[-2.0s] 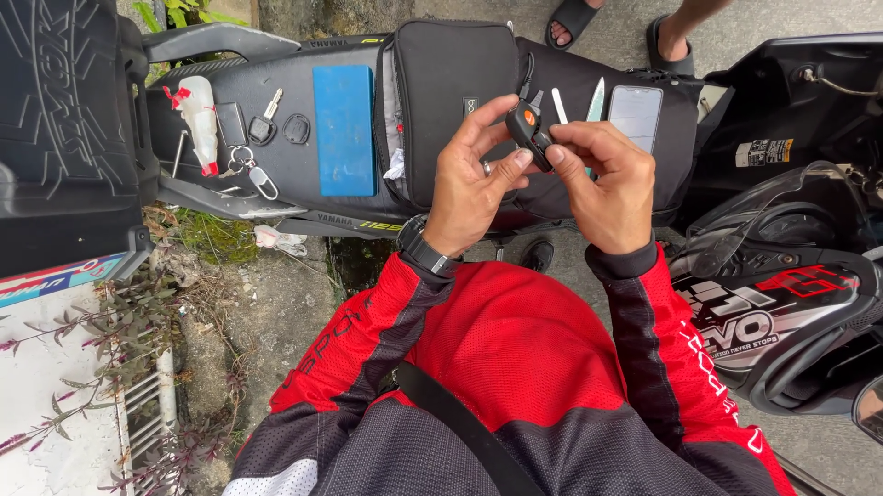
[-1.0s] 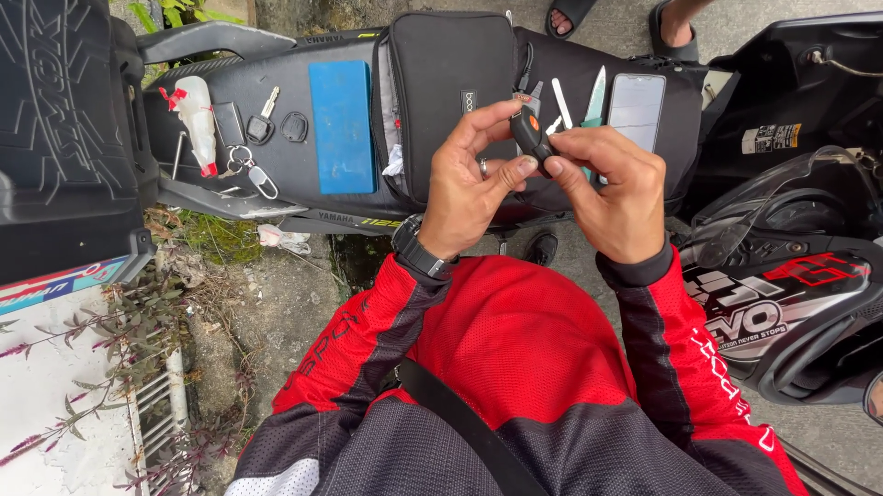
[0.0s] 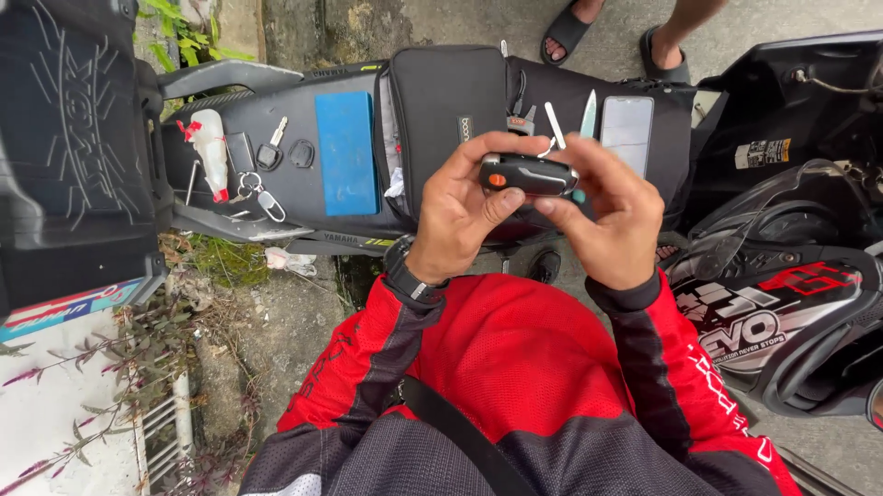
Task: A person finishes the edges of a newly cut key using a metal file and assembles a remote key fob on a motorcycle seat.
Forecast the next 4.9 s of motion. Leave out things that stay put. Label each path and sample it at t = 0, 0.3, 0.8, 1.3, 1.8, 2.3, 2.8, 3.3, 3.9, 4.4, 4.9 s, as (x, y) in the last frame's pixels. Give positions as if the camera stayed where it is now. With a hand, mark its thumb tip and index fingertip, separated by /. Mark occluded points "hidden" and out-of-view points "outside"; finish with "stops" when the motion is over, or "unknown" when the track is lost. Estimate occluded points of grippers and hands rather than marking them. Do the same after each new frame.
black remote key fob with orange logo: (528, 175) (521, 201) (496, 179) (440, 178) (435, 171) (462, 171) (481, 189) (487, 193) (479, 197) (418, 182) (499, 174)
left hand: (523, 190)/(515, 131) (523, 218)/(521, 168) (473, 181)/(490, 140) (437, 165)/(436, 133) (431, 168)/(431, 133) (449, 172)/(459, 133) (465, 183)/(482, 147) (471, 183)/(491, 147) (463, 186)/(491, 162) (399, 145)/(435, 144) (494, 147)/(513, 145)
right hand: (537, 199)/(566, 145) (527, 216)/(544, 183) (504, 198)/(501, 201) (440, 208)/(461, 171) (446, 202)/(468, 165) (466, 193)/(483, 150) (485, 194)/(469, 184) (485, 212)/(474, 180) (487, 209)/(462, 200) (549, 138)/(563, 128) (520, 168)/(494, 160)

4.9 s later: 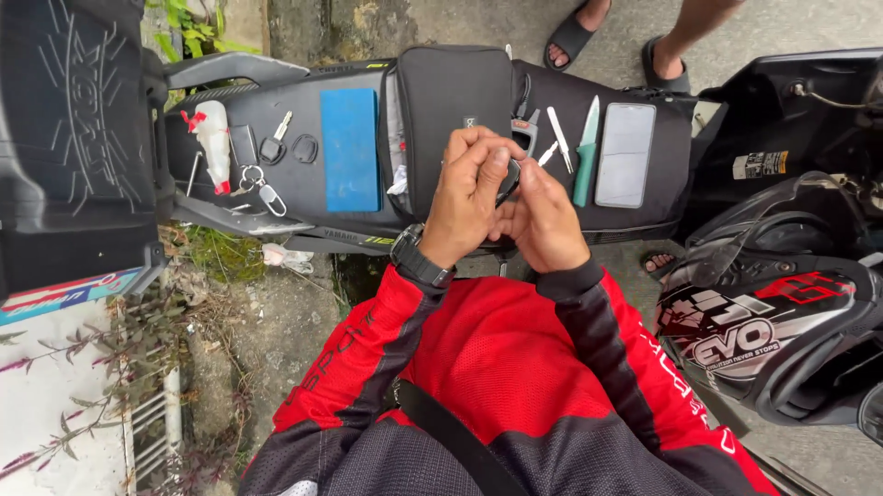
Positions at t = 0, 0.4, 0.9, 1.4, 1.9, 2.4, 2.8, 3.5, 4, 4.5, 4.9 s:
black remote key fob with orange logo: (506, 179) (540, 169) (569, 174) (538, 182) (520, 167) (516, 169) (494, 145) (483, 149) (460, 146) (468, 154) (492, 157)
black key fob back cover: hidden hidden hidden (494, 196) (479, 207) (480, 202) (470, 189) (467, 186) (446, 180) (451, 185) (468, 187)
red circuit board with coin battery: hidden hidden hidden (547, 199) (519, 189) (534, 199) (571, 164) (543, 180) stops
metal tweezers: (559, 138) (559, 138) (559, 138) (559, 138) (559, 138) (559, 138) (559, 138) (559, 138) (559, 138) (560, 133) (637, 127)
left hand: (503, 152)/(521, 150) (540, 180)/(556, 143) (564, 158)/(578, 140) (505, 158)/(520, 164) (497, 160)/(521, 164) (500, 165)/(498, 170) (468, 140)/(498, 136) (459, 143)/(489, 142) (437, 139)/(457, 124) (441, 143)/(469, 131) (466, 145)/(492, 131)
right hand: (527, 173)/(501, 165) (575, 140)/(534, 139) (601, 155)/(563, 131) (565, 134)/(525, 121) (537, 170)/(534, 141) (535, 185)/(531, 163) (579, 168)/(577, 157) (534, 183)/(547, 172) (601, 141)/(602, 146) (564, 148)/(573, 146) (602, 133)/(622, 112)

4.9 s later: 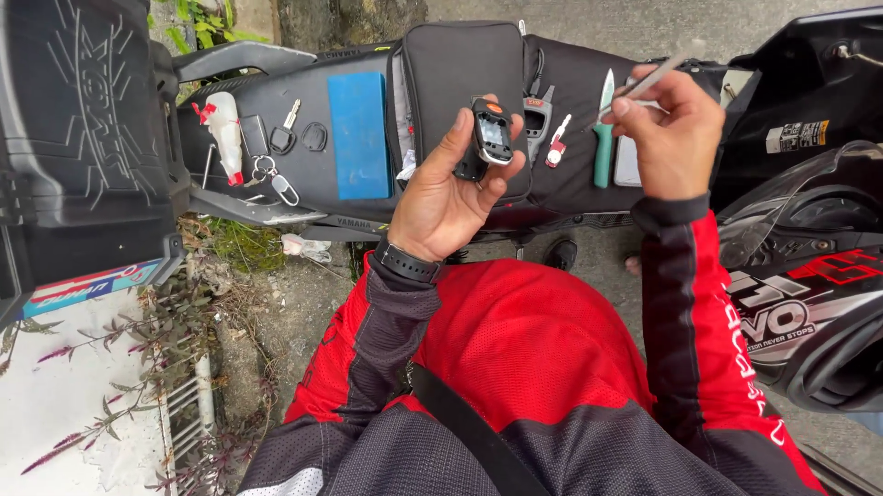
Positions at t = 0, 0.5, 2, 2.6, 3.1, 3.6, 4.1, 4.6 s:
black remote key fob with orange logo: (493, 131) (507, 141) (507, 154) (507, 156) (509, 152) (511, 158) (508, 161) (504, 161)
black key fob back cover: (469, 164) (481, 170) (484, 180) (483, 183) (486, 179) (488, 186) stops
metal tweezers: hidden (573, 197) (606, 205) (595, 193) (613, 181) (610, 192) (582, 202) (563, 200)
left hand: (464, 118)/(493, 103) (477, 127)/(510, 110) (481, 140)/(507, 117) (483, 145)/(506, 122) (484, 141)/(508, 110) (490, 148)/(513, 117) (488, 152)/(509, 120) (486, 150)/(505, 125)
right hand: (613, 101)/(634, 77) (536, 158)/(539, 166) (541, 162)/(523, 163) (537, 164)/(523, 163) (549, 178)/(550, 168) (542, 179)/(538, 175) (540, 188)/(532, 181) (529, 177)/(525, 173)

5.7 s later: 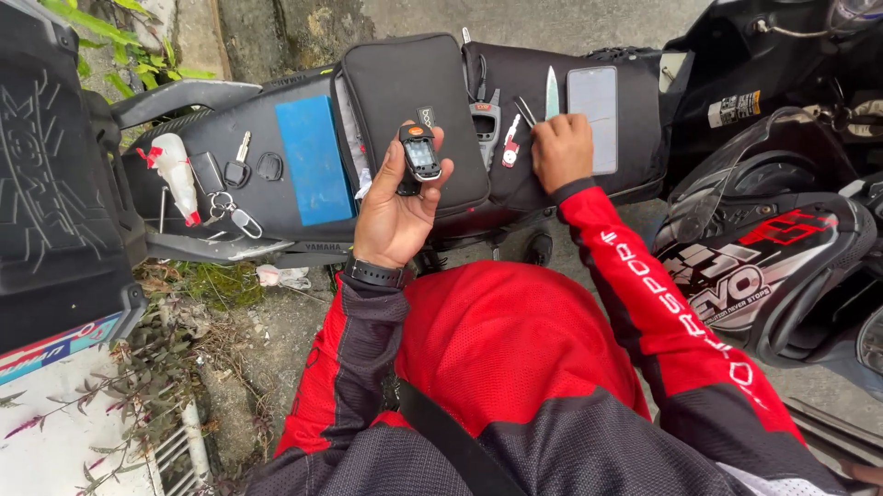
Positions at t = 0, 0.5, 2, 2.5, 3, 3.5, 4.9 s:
black remote key fob with orange logo: (419, 152) (435, 146) (490, 159) (493, 166) (498, 181) (501, 182) (489, 144)
black key fob back cover: (407, 182) (417, 179) (467, 191) (469, 196) (470, 191) (471, 186) (466, 166)
red circuit board with coin battery: (509, 154) (503, 158) hidden (545, 200) (566, 182) hidden (476, 188)
left hand: (395, 150)/(411, 125) (403, 140)/(424, 103) (464, 148)/(483, 120) (468, 154)/(487, 124) (480, 171)/(495, 132) (487, 170)/(498, 138) (474, 126)/(482, 108)
right hand: (539, 136)/(536, 133) (508, 170)/(508, 149) (496, 181)/(489, 143) (500, 176)/(504, 148) (512, 203)/(512, 178) (515, 199)/(520, 175) (497, 146)/(494, 134)

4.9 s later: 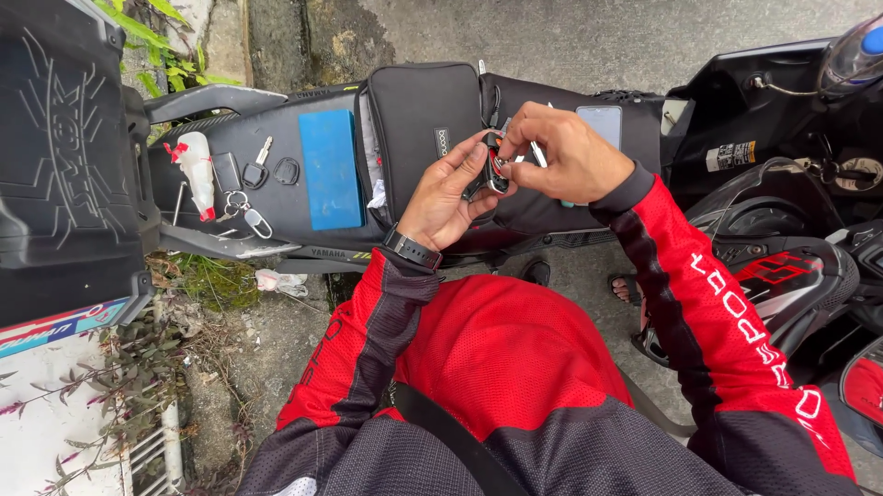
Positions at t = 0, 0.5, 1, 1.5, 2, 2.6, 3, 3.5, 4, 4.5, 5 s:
black remote key fob with orange logo: (497, 164) (485, 158) (486, 158) (488, 158) (473, 151) (482, 152) (488, 156) (505, 169) (508, 177) (496, 170) (474, 156)
black key fob back cover: (473, 183) (464, 183) (460, 172) (462, 170) (450, 171) (450, 156) (455, 162) (464, 173) (471, 182) (464, 174) (443, 168)
red circuit board with coin battery: (499, 168) (487, 167) (486, 166) (488, 167) (473, 153) (482, 160) (488, 165) (503, 182) (505, 187) (493, 180) (474, 164)
left hand: (484, 146)/(492, 131) (473, 150)/(477, 130) (474, 154)/(475, 125) (476, 155)/(477, 129) (463, 139)/(471, 128) (480, 157)/(474, 118) (487, 164)/(474, 116) (488, 170)/(492, 127) (492, 177)/(497, 134) (493, 175)/(485, 131) (478, 175)/(459, 114)
right hand: (504, 166)/(503, 155) (491, 168)/(490, 160) (492, 171)/(491, 160) (496, 168)/(499, 158) (479, 193)/(481, 154) (500, 185)/(495, 165) (508, 189)/(498, 166) (512, 185)/(506, 169) (511, 189)/(511, 179) (497, 183)/(496, 179) (535, 163)/(548, 155)

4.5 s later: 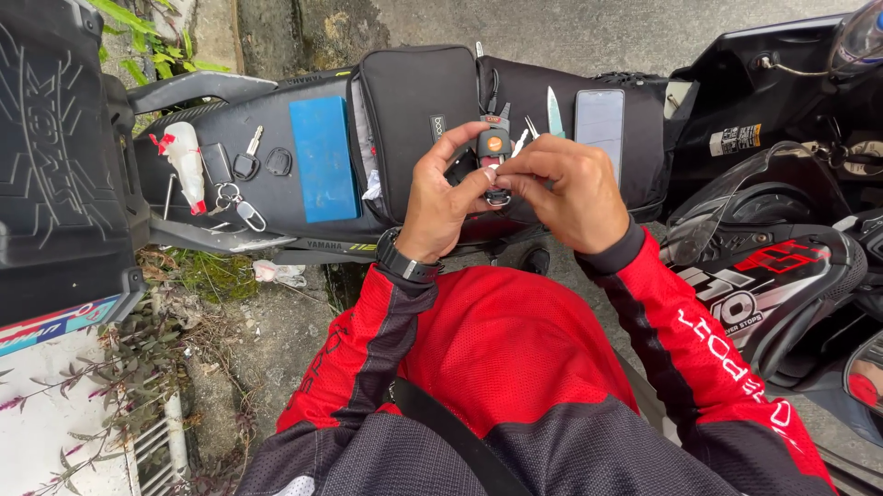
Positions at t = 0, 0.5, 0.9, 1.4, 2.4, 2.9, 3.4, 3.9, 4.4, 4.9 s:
black remote key fob with orange logo: (494, 161) (471, 147) (475, 147) (496, 143) (501, 142) (501, 147) (504, 149) (504, 154) stops
black key fob back cover: (461, 165) (439, 159) (441, 158) (461, 152) (467, 154) (472, 158) (471, 160) (473, 164) stops
red circuit board with coin battery: (491, 171) (472, 155) (475, 159) (495, 153) (501, 153) (500, 158) (503, 159) (504, 167) stops
metal tweezers: (531, 128) (530, 131) (567, 153) (611, 159) (556, 189) (554, 189) (582, 174) (561, 184) (554, 184) (591, 166)
left hand: (491, 166)/(482, 120) (475, 167)/(456, 103) (470, 163)/(460, 100) (490, 149)/(484, 96) (503, 149)/(488, 91) (498, 156)/(492, 97) (503, 156)/(489, 98) (503, 164)/(490, 104) stops
right hand: (496, 174)/(494, 170) (535, 151)/(548, 142) (576, 131)/(575, 115) (586, 161)/(570, 156) (526, 180)/(525, 174) (525, 181)/(523, 177) (552, 170)/(549, 166) (530, 173)/(528, 168) (528, 175)/(525, 172) (561, 166)/(562, 162)

